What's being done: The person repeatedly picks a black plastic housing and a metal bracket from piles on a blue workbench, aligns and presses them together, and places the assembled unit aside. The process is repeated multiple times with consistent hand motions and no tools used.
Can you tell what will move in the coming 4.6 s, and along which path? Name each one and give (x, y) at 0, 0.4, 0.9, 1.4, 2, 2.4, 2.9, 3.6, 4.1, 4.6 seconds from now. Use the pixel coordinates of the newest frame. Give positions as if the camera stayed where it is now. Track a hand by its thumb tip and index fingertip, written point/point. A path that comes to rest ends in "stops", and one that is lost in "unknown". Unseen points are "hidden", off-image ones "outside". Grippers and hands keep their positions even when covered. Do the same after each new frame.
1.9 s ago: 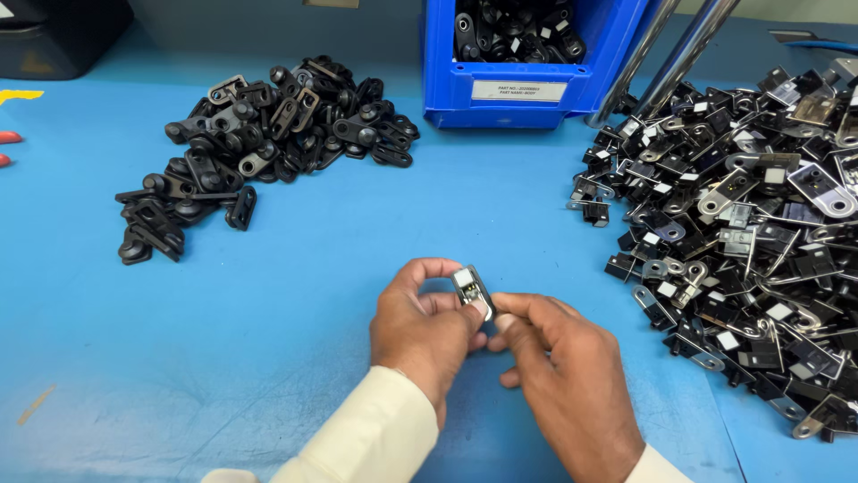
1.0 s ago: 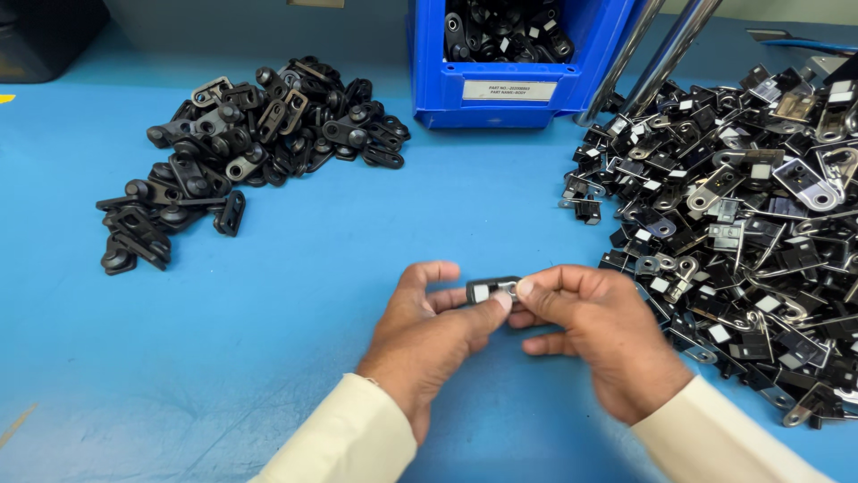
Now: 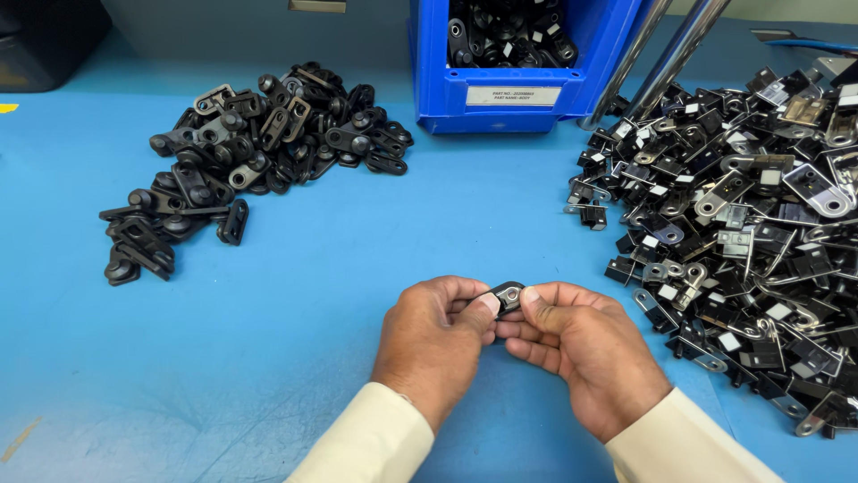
black housing with metal bracket assembly: (501, 299) (499, 302) (504, 301) (503, 303) (521, 285) hidden hidden hidden hidden hidden
black plastic housing: (204, 211) (204, 211) (204, 211) (204, 211) (204, 211) (294, 249) (399, 293) (441, 323) (462, 328) (461, 333)
metal bracket with black and white block: (593, 215) (593, 215) (593, 215) (593, 215) (593, 215) (593, 215) (594, 215) (529, 250) (481, 317) (476, 332)
left hand: (495, 295)/(493, 300) (487, 286)/(497, 303) (495, 294)/(496, 304) (494, 285)/(498, 305) (446, 306)/(450, 316) (224, 235)/(211, 224) (384, 283)/(397, 270) (424, 316)/(417, 310) (444, 320)/(444, 327) (442, 325)/(441, 325)
right hand: (527, 296)/(512, 303) (527, 295)/(518, 318) (519, 311)/(511, 326) (519, 304)/(512, 317) (526, 248)/(524, 251) (507, 283)/(502, 283) (590, 211)/(590, 199) (528, 263)/(541, 233) (478, 330)/(487, 298) (476, 347)/(465, 313)

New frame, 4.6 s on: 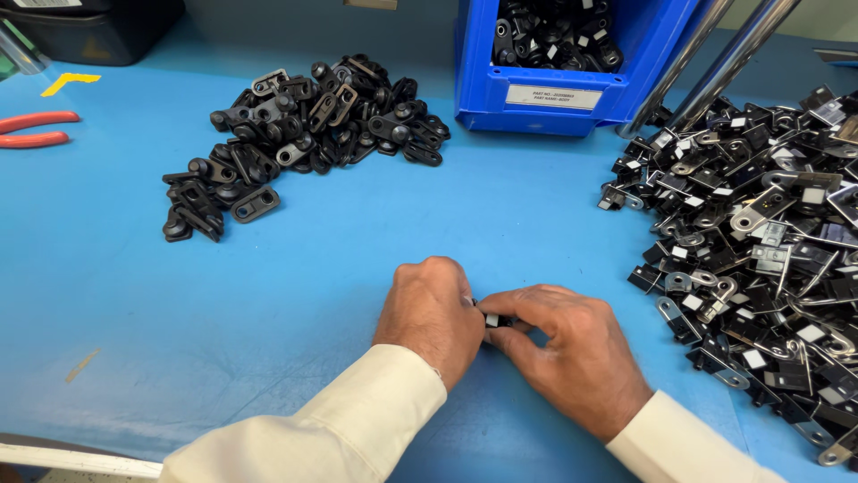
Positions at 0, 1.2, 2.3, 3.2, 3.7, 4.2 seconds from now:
black plastic housing: (480, 319) (490, 307) (487, 303) (501, 306) (512, 315) (502, 316)
metal bracket with black and white block: (495, 319) (496, 305) (495, 302) (502, 303) (512, 312) (499, 314)
left hand: (462, 310)/(461, 310) (484, 304)/(460, 286) (499, 311)/(469, 298) (502, 314)/(487, 285) (517, 323)/(504, 290) (503, 321)/(487, 292)
right hand: (493, 334)/(485, 301) (498, 292)/(491, 282) (501, 292)/(497, 287) (533, 282)/(524, 302) (526, 300)/(522, 316) (526, 324)/(521, 319)

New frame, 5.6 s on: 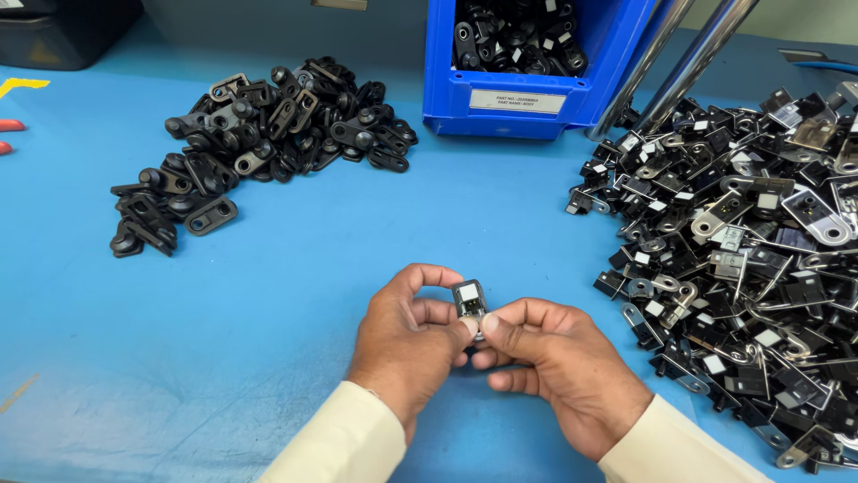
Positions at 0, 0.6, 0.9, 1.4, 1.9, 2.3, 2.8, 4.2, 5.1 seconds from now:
black plastic housing: (471, 309) (473, 297) (477, 295) (475, 299) (480, 303) (466, 286) (466, 292) hidden hidden
metal bracket with black and white block: (471, 306) (474, 295) (478, 292) (474, 297) (481, 303) (467, 286) (468, 293) hidden hidden
black plastic housing: (210, 216) (210, 216) (210, 216) (210, 216) (210, 216) (210, 216) (210, 216) (210, 216) (359, 249)
left hand: (477, 315)/(466, 284) (472, 312)/(458, 283) (476, 306)/(455, 282) (484, 304)/(463, 267) (470, 283)/(472, 290) (462, 271)/(455, 273) (462, 284)/(452, 277) (381, 358)/(382, 332) (365, 240)/(356, 225)
right hand: (491, 319)/(483, 332) (493, 325)/(490, 337) (498, 316)/(489, 322) (496, 310)/(490, 317) (514, 307)/(500, 318) (504, 299)/(491, 306) (484, 304)/(480, 314) (517, 223)/(515, 211) (579, 217)/(577, 195)

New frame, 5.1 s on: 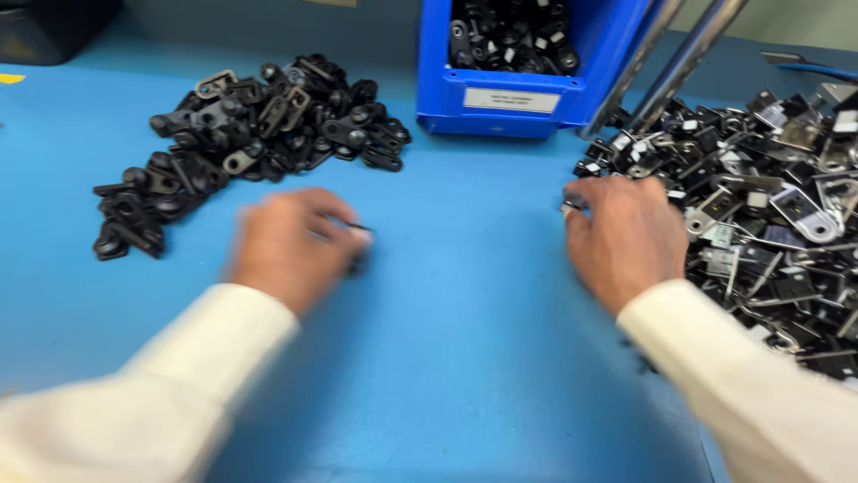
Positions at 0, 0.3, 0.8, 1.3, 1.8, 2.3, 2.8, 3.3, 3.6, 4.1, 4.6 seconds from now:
black plastic housing: (354, 250) (467, 321) (475, 335) (483, 327) (479, 323) (480, 320) (484, 320) (477, 318) (482, 309) (489, 318) (483, 318)
metal bracket with black and white block: (575, 203) (572, 200) (525, 223) (502, 302) (491, 312) (489, 313) (495, 312) (484, 312) (488, 304) (490, 315) (484, 317)
left hand: (361, 240)/(350, 224) (463, 303)/(449, 307) (461, 317)/(455, 325) (463, 310)/(457, 325) (457, 315)/(458, 329) (470, 322)/(459, 326) (479, 317)/(471, 297) (463, 310)/(438, 289) (477, 324)/(464, 314) (499, 325)/(481, 295) (486, 325)/(474, 296)
right hand: (574, 216)/(571, 194) (555, 217)/(579, 196) (535, 234)/(533, 217) (499, 320)/(510, 285) (487, 324)/(500, 290) (488, 325)/(490, 293) (497, 302)/(492, 298) (480, 307)/(484, 293) (480, 300)/(484, 289) (511, 302)/(508, 325) (506, 306)/(500, 320)

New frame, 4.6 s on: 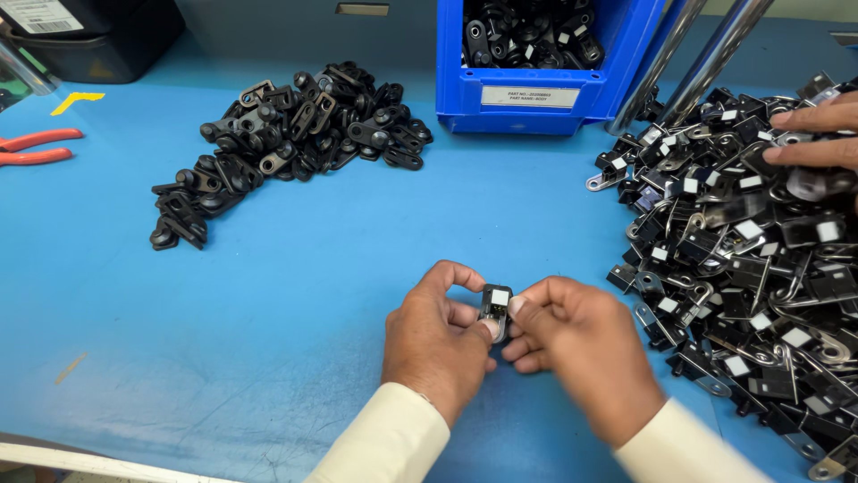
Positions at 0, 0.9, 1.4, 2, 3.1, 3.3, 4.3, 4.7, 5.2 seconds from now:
black plastic housing: (495, 313) (484, 298) (495, 288) (522, 311) (524, 301) (519, 308) (527, 136) hidden hidden
metal bracket with black and white block: (495, 311) (484, 296) (495, 287) (523, 311) (526, 302) (524, 307) (527, 136) hidden hidden
left hand: (494, 319)/(484, 290) (494, 302)/(484, 275) (507, 294)/(482, 270) (519, 286)/(502, 298) (523, 290)/(513, 300) (526, 296)/(508, 299) (448, 326)/(440, 283) (182, 207)/(175, 198) (194, 216)/(171, 198)
right hand: (517, 302)/(513, 315) (514, 312)/(509, 305) (523, 302)/(513, 307) (543, 305)/(535, 318) (538, 298)/(528, 322) (540, 315)/(529, 330) (549, 139)/(550, 127) (499, 299)/(492, 278) (508, 313)/(499, 296)

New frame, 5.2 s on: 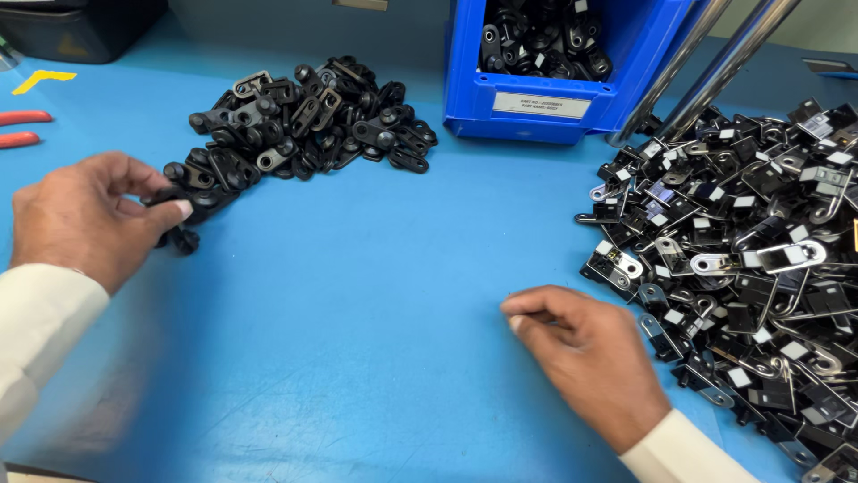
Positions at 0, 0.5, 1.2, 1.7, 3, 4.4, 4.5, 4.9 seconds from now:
black plastic housing: (172, 204) (425, 299) (479, 329) (476, 339) (492, 347) (501, 334) stops
metal bracket with black and white block: (613, 266) (597, 255) (540, 293) (530, 291) (528, 315) (516, 330) stops
left hand: (183, 214)/(158, 194) (436, 310)/(433, 290) (477, 319)/(466, 316) (468, 325)/(461, 322) (479, 326)/(469, 343) (486, 335)/(490, 332) (488, 330)/(497, 323) (503, 347)/(480, 313)
right hand: (519, 323)/(508, 306) (609, 258)/(600, 243) (534, 311)/(539, 275) (547, 292)/(549, 265) (526, 337)/(531, 287) (507, 340)/(513, 312) (514, 339)/(511, 316) (517, 326)/(512, 317)

